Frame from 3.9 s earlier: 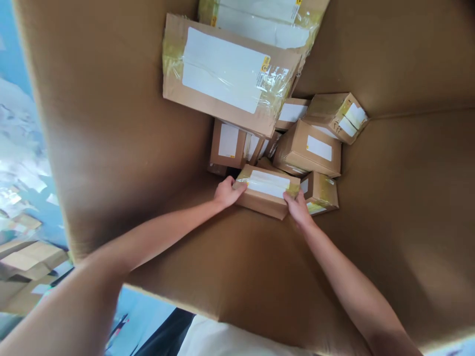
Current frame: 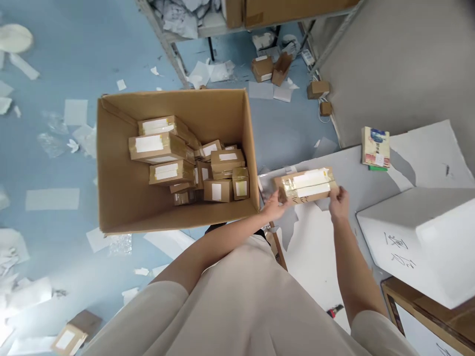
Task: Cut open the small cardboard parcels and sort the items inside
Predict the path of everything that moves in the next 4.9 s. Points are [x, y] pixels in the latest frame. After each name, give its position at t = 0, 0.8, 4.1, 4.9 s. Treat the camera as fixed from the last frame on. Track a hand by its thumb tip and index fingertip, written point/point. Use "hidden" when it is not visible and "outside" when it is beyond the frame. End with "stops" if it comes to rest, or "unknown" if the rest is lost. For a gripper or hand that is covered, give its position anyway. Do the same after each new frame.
taped parcel with large white label: [154, 147] [154, 145] hidden [313, 213]
long taped cardboard parcel: [228, 160] [228, 160] [212, 149] [232, 244]
left hand: [290, 205]/[280, 190] [142, 154]/[132, 154] [190, 152]/[191, 154] [187, 249]/[195, 224]
right hand: [332, 190]/[344, 187] [163, 148]/[174, 140] [226, 147]/[228, 143] [276, 283]/[279, 259]

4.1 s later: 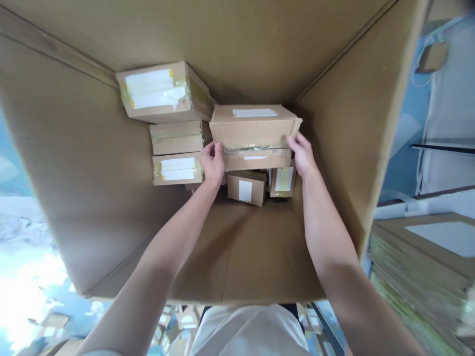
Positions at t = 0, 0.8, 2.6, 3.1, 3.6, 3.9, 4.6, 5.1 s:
long taped cardboard parcel: [255, 136] hidden outside outside outside outside outside outside
right hand: [286, 138]/[286, 127] outside unknown

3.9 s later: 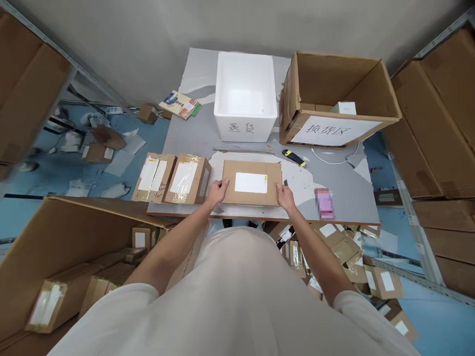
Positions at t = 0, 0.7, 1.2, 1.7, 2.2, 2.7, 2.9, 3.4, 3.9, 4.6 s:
left hand: [227, 181]/[225, 190] [228, 207]/[227, 195] [227, 192]/[225, 187] [230, 175]/[229, 181] [229, 201]/[229, 191] [227, 182]/[221, 193] [229, 180]/[221, 192] [226, 207]/[226, 198] [227, 187]/[221, 197] [230, 177]/[222, 189]
right hand: [279, 184]/[276, 192] [270, 208]/[275, 192] [279, 191]/[279, 191] [281, 176]/[278, 185] unknown

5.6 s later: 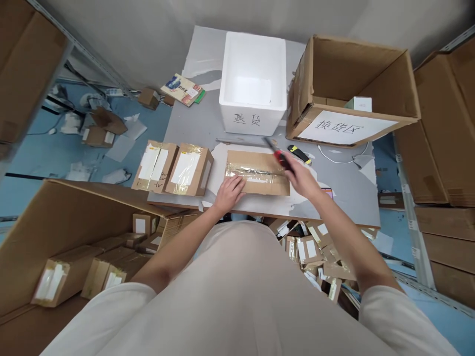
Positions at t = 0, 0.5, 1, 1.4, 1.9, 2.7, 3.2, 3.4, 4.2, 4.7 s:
red and black utility knife: [281, 158] [233, 172] [252, 167] [280, 168] [324, 178] [322, 181] [319, 195] [333, 194] [307, 200] [295, 203]
left hand: [245, 194]/[247, 183] [245, 193]/[247, 183] [245, 193]/[247, 183] [245, 193]/[247, 183] [245, 193]/[245, 183] [262, 197]/[257, 162] unknown
right hand: [288, 175]/[284, 156] [265, 173]/[243, 170] [272, 174]/[252, 173] [290, 177]/[272, 175] [332, 186]/[308, 178] [304, 196]/[299, 181] [310, 210]/[303, 194] [314, 208]/[315, 194] unknown

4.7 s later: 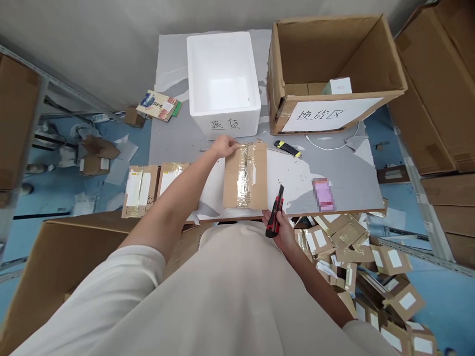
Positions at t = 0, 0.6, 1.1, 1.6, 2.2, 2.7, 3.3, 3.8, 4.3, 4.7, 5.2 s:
long taped cardboard parcel: [246, 175] [243, 169] [237, 168] [237, 172] [237, 171] [243, 186] [246, 186] [246, 187] [246, 173] stops
red and black utility knife: [275, 213] [281, 153] [286, 175] [289, 184] [306, 184] [281, 168] [285, 196] [287, 174] [278, 153] [233, 169] [290, 172]
left hand: [241, 147]/[239, 145] [216, 183]/[216, 186] [242, 190]/[229, 159] [244, 190]/[230, 161] [238, 193]/[218, 165] [213, 181]/[215, 182] [217, 203]/[218, 194] [215, 185]/[217, 189] [236, 193]/[238, 183] stops
right hand: [277, 211]/[277, 208] [280, 151]/[280, 153] [286, 178]/[287, 163] [289, 189]/[283, 173] [299, 194]/[299, 185] [272, 176]/[279, 176] [276, 204]/[280, 197] [277, 180]/[283, 181] [273, 164]/[274, 152] [247, 171]/[227, 170] [297, 174]/[278, 171]

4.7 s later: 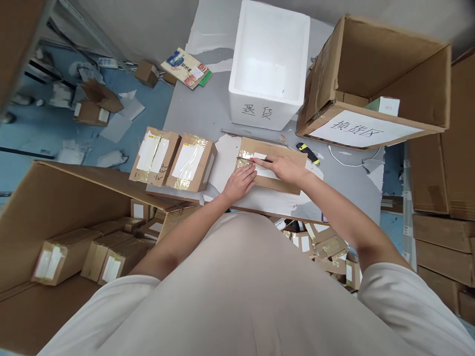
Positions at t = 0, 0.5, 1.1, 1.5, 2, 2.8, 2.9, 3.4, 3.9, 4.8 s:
red and black utility knife: [260, 160] [315, 178] [320, 191] [312, 192] [314, 195] [315, 205] [307, 203] [304, 162] [297, 201] [309, 167]
left hand: [255, 183]/[259, 174] [256, 182]/[258, 173] [267, 186]/[264, 161] [269, 186]/[266, 154] [268, 185]/[266, 152] [268, 172]/[263, 147] [262, 159]/[258, 139] [241, 169]/[240, 167] [260, 157]/[253, 139] [239, 176]/[231, 159]
right hand: [274, 166]/[253, 160] [321, 181]/[303, 173] [324, 195]/[323, 181] [312, 196]/[312, 182] [315, 205]/[311, 189] [316, 208]/[316, 199] [309, 206]/[309, 200] [303, 164]/[302, 160] [297, 197]/[295, 197] [308, 167]/[305, 164]

